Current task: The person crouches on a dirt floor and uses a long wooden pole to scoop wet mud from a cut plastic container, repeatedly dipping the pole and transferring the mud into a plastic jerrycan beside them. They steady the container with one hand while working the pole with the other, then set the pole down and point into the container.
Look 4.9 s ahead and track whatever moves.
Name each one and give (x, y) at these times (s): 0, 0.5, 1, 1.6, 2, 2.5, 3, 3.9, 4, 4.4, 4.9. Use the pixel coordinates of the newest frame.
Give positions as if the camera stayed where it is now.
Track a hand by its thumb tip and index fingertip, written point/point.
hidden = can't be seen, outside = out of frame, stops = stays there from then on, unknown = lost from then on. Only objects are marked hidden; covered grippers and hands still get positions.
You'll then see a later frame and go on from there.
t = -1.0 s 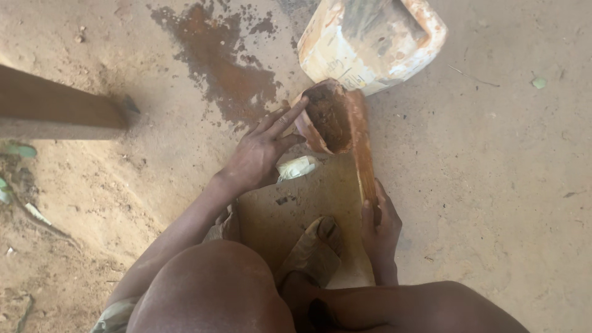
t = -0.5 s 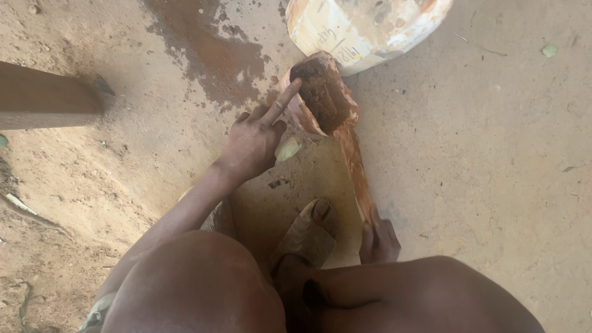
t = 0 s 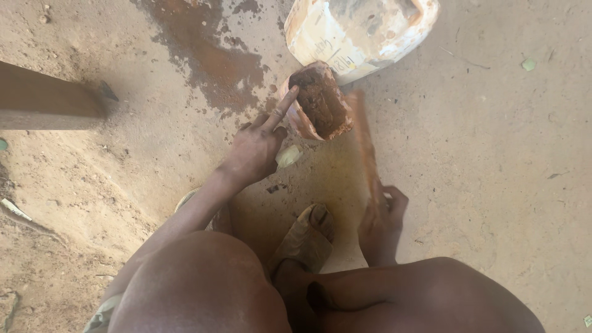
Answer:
flat wooden stick: (370, 168) (356, 190) (359, 172) (349, 200) (362, 169) (350, 155) (369, 181) (349, 170) (353, 180) (350, 130) (359, 190)
left hand: (263, 146)/(268, 151) (266, 141)/(268, 148) (265, 147)/(269, 152) (268, 145)/(271, 150) (266, 147)/(270, 151) (268, 144)/(270, 151) (269, 147)/(273, 148) (272, 139)/(276, 136) (270, 143)/(278, 134) (270, 143)/(280, 136) (269, 134)/(281, 126)
right hand: (369, 201)/(375, 183) (358, 226)/(367, 199) (357, 205)/(353, 190) (346, 224)/(349, 226) (356, 196)/(363, 196) (346, 189)/(355, 173) (363, 213)/(362, 201) (347, 197)/(356, 190) (351, 206)/(360, 192) (349, 165)/(366, 134) (350, 221)/(365, 203)

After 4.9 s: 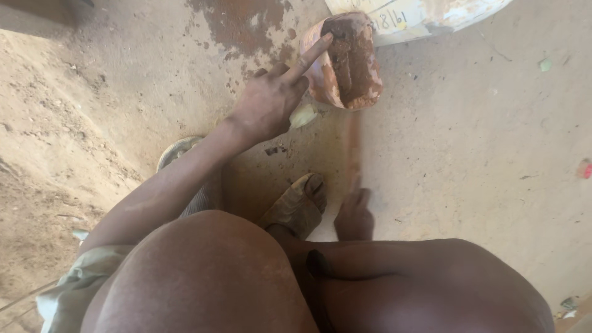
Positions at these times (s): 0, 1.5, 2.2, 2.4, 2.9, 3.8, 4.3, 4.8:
flat wooden stick: (355, 166) (374, 168) (362, 131) (361, 132) (380, 112) (361, 178) (377, 146) (373, 108)
left hand: (279, 93)/(294, 86) (281, 99)/(304, 74) (289, 102)/(311, 75) (290, 93)/(321, 71) (290, 94)/(313, 71) (286, 93)/(311, 80) (283, 102)/(295, 94) (289, 97)/(295, 94)
right hand: (340, 196)/(358, 181) (366, 194)/(352, 201) (342, 159)/(365, 145) (347, 162)/(354, 160) (365, 150)/(391, 130) (347, 192)/(367, 170) (352, 180)/(364, 172) (357, 143)/(380, 118)

